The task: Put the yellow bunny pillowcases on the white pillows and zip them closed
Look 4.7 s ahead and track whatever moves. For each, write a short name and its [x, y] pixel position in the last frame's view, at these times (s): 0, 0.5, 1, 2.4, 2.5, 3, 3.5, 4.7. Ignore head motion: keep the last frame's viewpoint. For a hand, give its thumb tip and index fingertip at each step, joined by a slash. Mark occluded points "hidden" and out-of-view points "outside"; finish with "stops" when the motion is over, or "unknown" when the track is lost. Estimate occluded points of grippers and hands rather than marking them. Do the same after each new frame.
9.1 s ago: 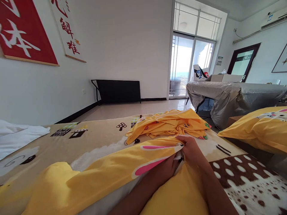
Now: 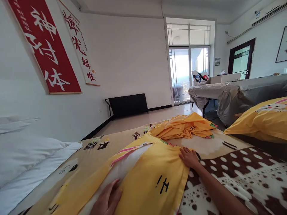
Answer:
yellow bunny pillowcase: [139, 176] [139, 185] [142, 190] [140, 172] [141, 172] [139, 173] [136, 173] [139, 172]
white pillow: [125, 167] [120, 167] [131, 169] [141, 166] [139, 167] [135, 168] [133, 174] [135, 177]
right hand: [181, 154]/[181, 150] [132, 185]/[128, 169] [153, 175]/[160, 176] [188, 159]/[185, 159] [190, 157]/[187, 158] [188, 154]/[183, 154] [184, 162]/[181, 157] [191, 163]/[186, 153]

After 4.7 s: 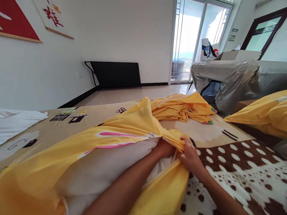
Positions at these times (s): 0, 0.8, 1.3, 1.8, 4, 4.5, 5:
yellow bunny pillowcase: [114, 161] [113, 162] [112, 164] [117, 164] [114, 164] [113, 165] [113, 167]
left hand: [180, 144]/[181, 143] [179, 143]/[179, 143] [180, 141]/[179, 143] [177, 145]/[179, 144] [177, 137]/[177, 138] [178, 149]/[181, 148] [178, 141]/[179, 136]
right hand: [183, 153]/[180, 141] [183, 152]/[180, 150] [180, 150]/[176, 147] [182, 148]/[179, 147] [178, 146]/[176, 142] [181, 147]/[176, 143] [181, 147]/[179, 146]

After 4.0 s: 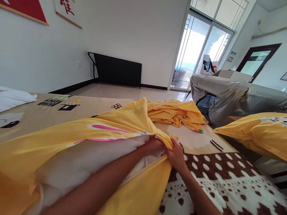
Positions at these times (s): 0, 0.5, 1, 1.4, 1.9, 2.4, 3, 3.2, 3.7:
yellow bunny pillowcase: [101, 158] [100, 159] [100, 161] [100, 160] [99, 163] [99, 163] [101, 165] [103, 167] [97, 170]
white pillow: [92, 161] [91, 161] [93, 161] [90, 161] [92, 164] [91, 165] [94, 164] [94, 166] [89, 169]
left hand: [168, 140]/[168, 142] [167, 152]/[170, 151] [168, 144]/[170, 140] [170, 147]/[170, 146] [169, 141]/[169, 138] [168, 148]/[171, 145] [174, 151]/[179, 149] [172, 145]/[174, 144] [169, 148]/[173, 147]
right hand: [168, 149]/[167, 144] [170, 150]/[166, 145] [170, 150]/[169, 149] [170, 150]/[167, 149] [168, 144]/[169, 142] [168, 144]/[169, 143] [171, 147]/[169, 145] [174, 147]/[171, 144] [171, 149]/[170, 146]

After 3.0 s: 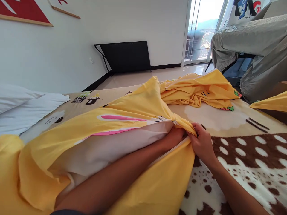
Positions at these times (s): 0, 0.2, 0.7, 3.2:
yellow bunny pillowcase: [117, 152] [118, 154] [115, 155] [100, 181]
white pillow: [110, 151] [111, 153] [110, 154] [117, 140]
left hand: [192, 134]/[199, 133] [190, 128]/[192, 126] [187, 131]/[191, 130] unknown
right hand: [189, 131]/[186, 128] [192, 131]/[188, 128] [189, 133]/[187, 130] [189, 130]/[191, 134]

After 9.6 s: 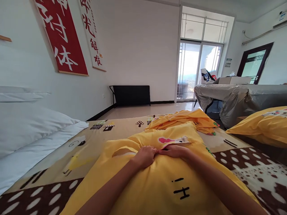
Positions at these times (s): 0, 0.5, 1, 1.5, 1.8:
yellow bunny pillowcase: [157, 168] [161, 167] [168, 157] [167, 151] [166, 149]
white pillow: [168, 143] [182, 143] [174, 143] [155, 143] [155, 143]
right hand: [158, 151]/[156, 154] [190, 135]/[191, 137] [191, 141]/[191, 143] [192, 137]/[193, 140] [192, 135]/[193, 137]

